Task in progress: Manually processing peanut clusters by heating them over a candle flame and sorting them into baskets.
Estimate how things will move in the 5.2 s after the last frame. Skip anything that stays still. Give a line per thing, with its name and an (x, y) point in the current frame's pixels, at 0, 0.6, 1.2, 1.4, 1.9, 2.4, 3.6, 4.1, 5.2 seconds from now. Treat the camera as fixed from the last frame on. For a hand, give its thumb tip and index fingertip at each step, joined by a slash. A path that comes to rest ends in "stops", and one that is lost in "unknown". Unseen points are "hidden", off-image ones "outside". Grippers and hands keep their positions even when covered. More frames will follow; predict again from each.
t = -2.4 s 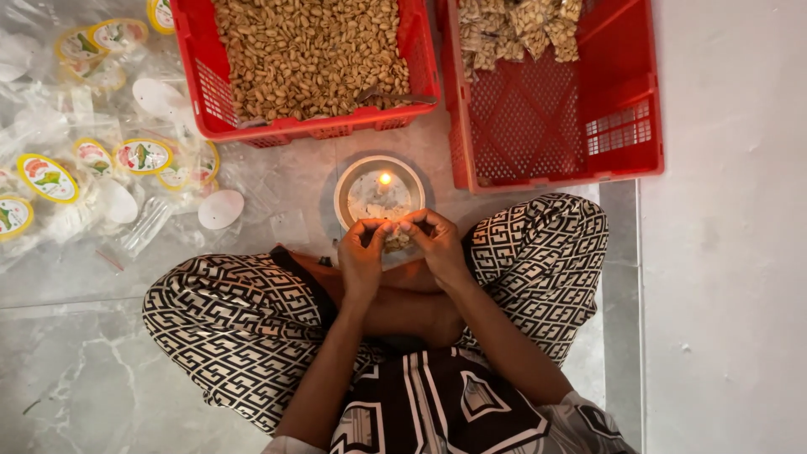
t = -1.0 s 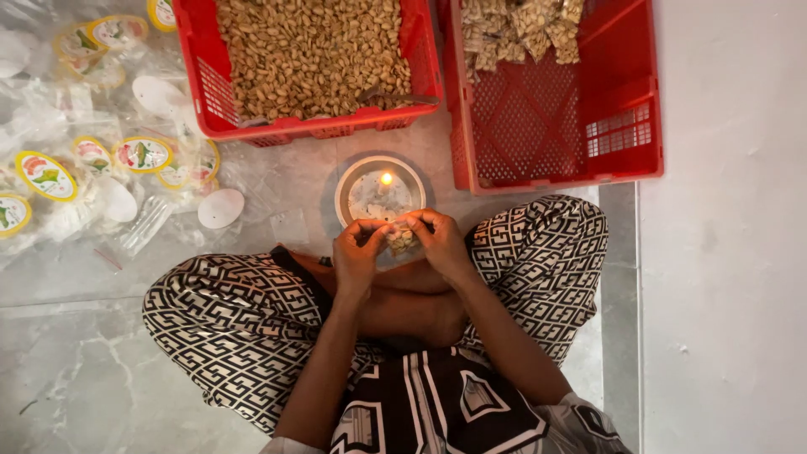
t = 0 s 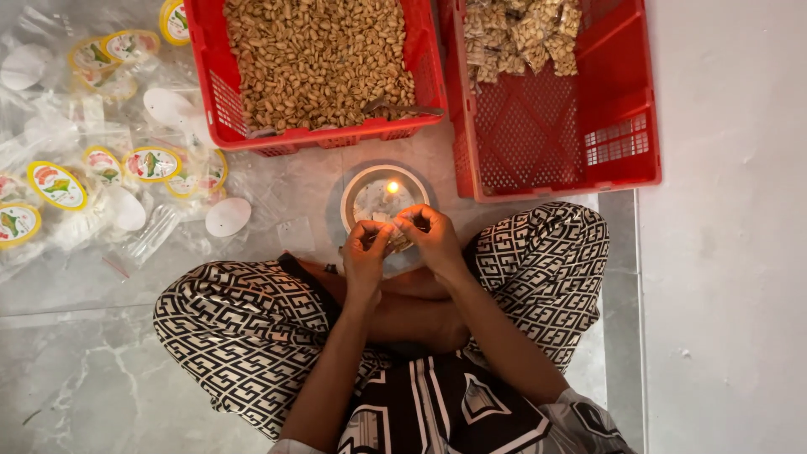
small clear packet of peanuts: (397, 238) (400, 238) (398, 235) (400, 234) (399, 231) (399, 226) (402, 215) (404, 210) (414, 207)
left hand: (391, 224)/(387, 228) (391, 224)/(389, 227) (383, 225)/(384, 224) (381, 224)/(380, 224) (377, 220)/(378, 221) (377, 222)/(377, 224) (381, 209)/(382, 212) (385, 206)/(386, 210) (396, 198)/(396, 203)
right hand: (394, 219)/(399, 218) (394, 215)/(397, 221) (401, 208)/(398, 215) (402, 208)/(404, 213) (403, 203)/(403, 208) (401, 201)/(402, 204) (406, 190)/(405, 190) (415, 187)/(412, 188) (427, 184)/(426, 190)

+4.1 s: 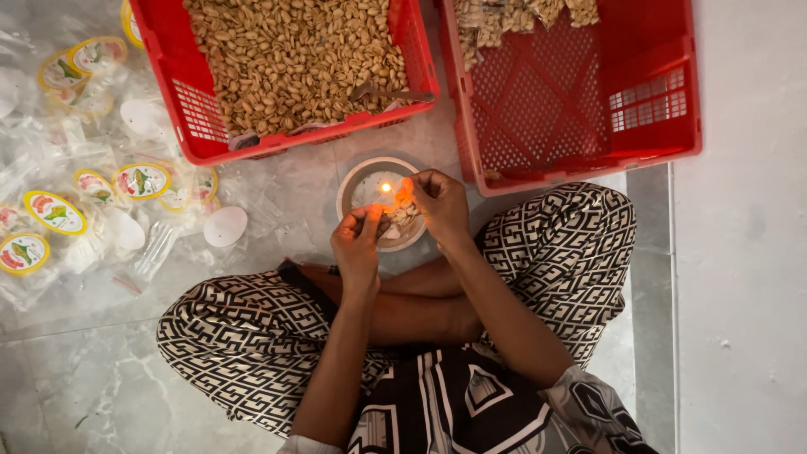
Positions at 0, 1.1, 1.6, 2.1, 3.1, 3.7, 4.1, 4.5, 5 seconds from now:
small clear packet of peanuts: (400, 211) (410, 207) (406, 207) (394, 219) (389, 241) (396, 243) (402, 245) stops
left hand: (379, 209)/(381, 212) (390, 200)/(391, 203) (385, 200)/(385, 202) (369, 207)/(371, 208) (367, 241)/(365, 244) (380, 239)/(373, 231) (403, 244)/(393, 240) (397, 244)/(392, 247) (398, 242)/(390, 248)
right hand: (410, 185)/(408, 185) (423, 181)/(422, 187) (418, 184)/(417, 185) (406, 192)/(403, 190) (424, 218)/(406, 221) (408, 245)/(410, 228) (404, 249)/(406, 245) (409, 244)/(410, 242) (409, 238)/(412, 247)

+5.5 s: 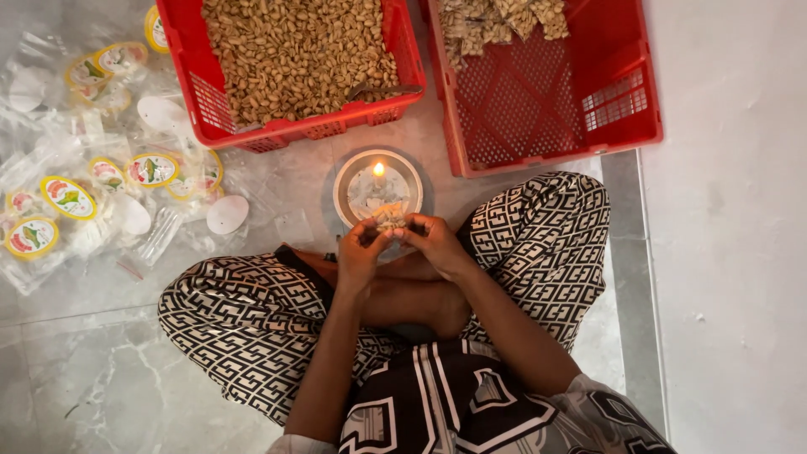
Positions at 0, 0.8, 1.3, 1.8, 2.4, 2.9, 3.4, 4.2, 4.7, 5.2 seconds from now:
small clear packet of peanuts: (390, 219) (384, 223) (390, 228) (387, 229) (390, 219) (390, 221) (396, 236) (391, 237) (396, 230) (490, 73)
left hand: (391, 229)/(381, 223) (393, 219)/(386, 225) (387, 218)/(386, 220) (388, 223)/(385, 224) (362, 210)/(380, 220) (394, 226)/(387, 232) (390, 220)/(386, 225) (394, 223)/(388, 226) (362, 212)/(372, 210) (365, 213)/(370, 209)
right hand: (394, 228)/(396, 229) (394, 229)/(400, 235) (378, 242)/(384, 237) (391, 227)/(399, 232) (399, 222)/(402, 216) (395, 230)/(401, 225) (394, 222)/(400, 231) (392, 234)/(400, 231) (401, 224)/(408, 224) (520, 61)/(504, 53)

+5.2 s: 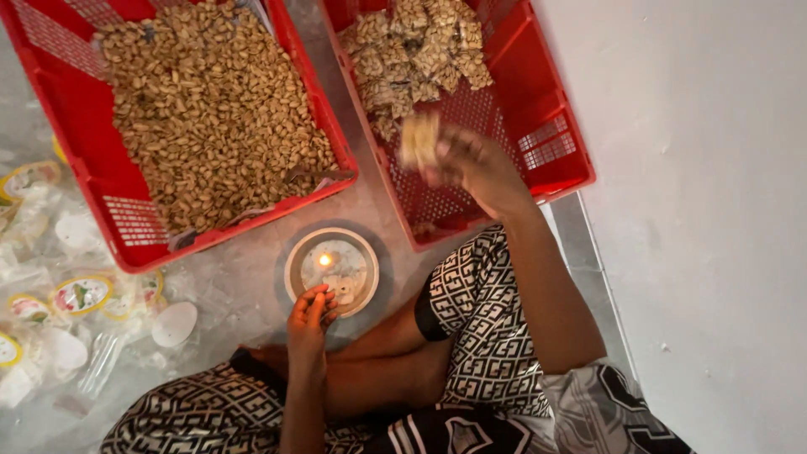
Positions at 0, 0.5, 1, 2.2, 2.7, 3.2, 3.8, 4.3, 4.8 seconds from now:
small clear packet of peanuts: (420, 140) (440, 112) stops
small clear packet of peanuts: (425, 230) (425, 230) (416, 225) (367, 308) (344, 319) stops
left hand: (320, 296)/(325, 288) (318, 304)/(321, 295) (319, 303)/(321, 295) (367, 329)/(349, 301) (352, 316)/(344, 305) (337, 298)/(336, 301) (334, 304)/(333, 303) (341, 305)/(334, 307) (335, 300)/(335, 297)
right hand: (437, 149)/(423, 136) (453, 189)/(447, 197) (425, 232)/(413, 232) (372, 332)/(347, 290) (339, 317)/(341, 307) (344, 295)/(347, 295) (349, 295)/(350, 288) (347, 304)/(346, 302) (349, 292)/(340, 289)

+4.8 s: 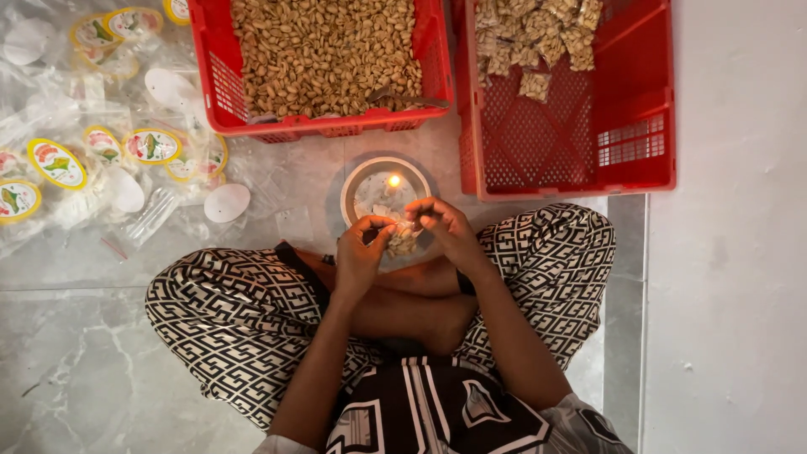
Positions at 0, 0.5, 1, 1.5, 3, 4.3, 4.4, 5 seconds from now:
small clear packet of peanuts: (402, 240) (400, 235) (399, 230) (396, 224) (399, 211) (409, 202) stops
left hand: (395, 225)/(394, 223) (389, 218)/(389, 222) (385, 220)/(384, 218) (372, 217)/(371, 220) (376, 211)/(373, 211) (390, 197)/(386, 199) (390, 196)/(388, 197) (396, 193)/(392, 194)
right hand: (418, 217)/(409, 213) (402, 219)/(405, 224) (404, 209)/(406, 215) (399, 202)/(402, 204) (402, 184)/(402, 188) (416, 179)/(415, 180) (417, 178)/(417, 180) (423, 178)/(422, 179)

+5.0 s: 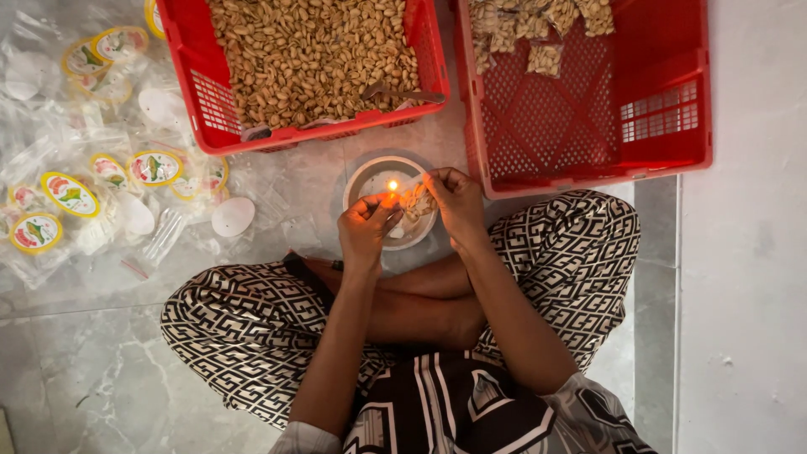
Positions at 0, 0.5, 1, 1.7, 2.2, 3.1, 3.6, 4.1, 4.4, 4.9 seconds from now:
small clear packet of peanuts: (415, 202) (418, 202) (415, 224) (406, 239) (394, 242) (396, 241) (401, 243) (392, 244) (393, 243) (384, 241)
left hand: (395, 198)/(393, 198) (398, 197)/(395, 197) (399, 213)/(395, 214) (386, 226)/(380, 220) (371, 227)/(355, 213) (396, 242)/(388, 241) (395, 238)/(390, 246) (391, 232)/(387, 240) (387, 231)/(386, 238) (382, 230)/(370, 224)
right hand: (423, 178)/(423, 179) (431, 179)/(429, 182) (428, 197)/(418, 199) (405, 216)/(403, 233) (392, 257)/(406, 211) (399, 244)/(397, 239) (403, 240)/(409, 239) (385, 256)/(391, 251) (388, 253)/(396, 257) (389, 260)/(387, 239)

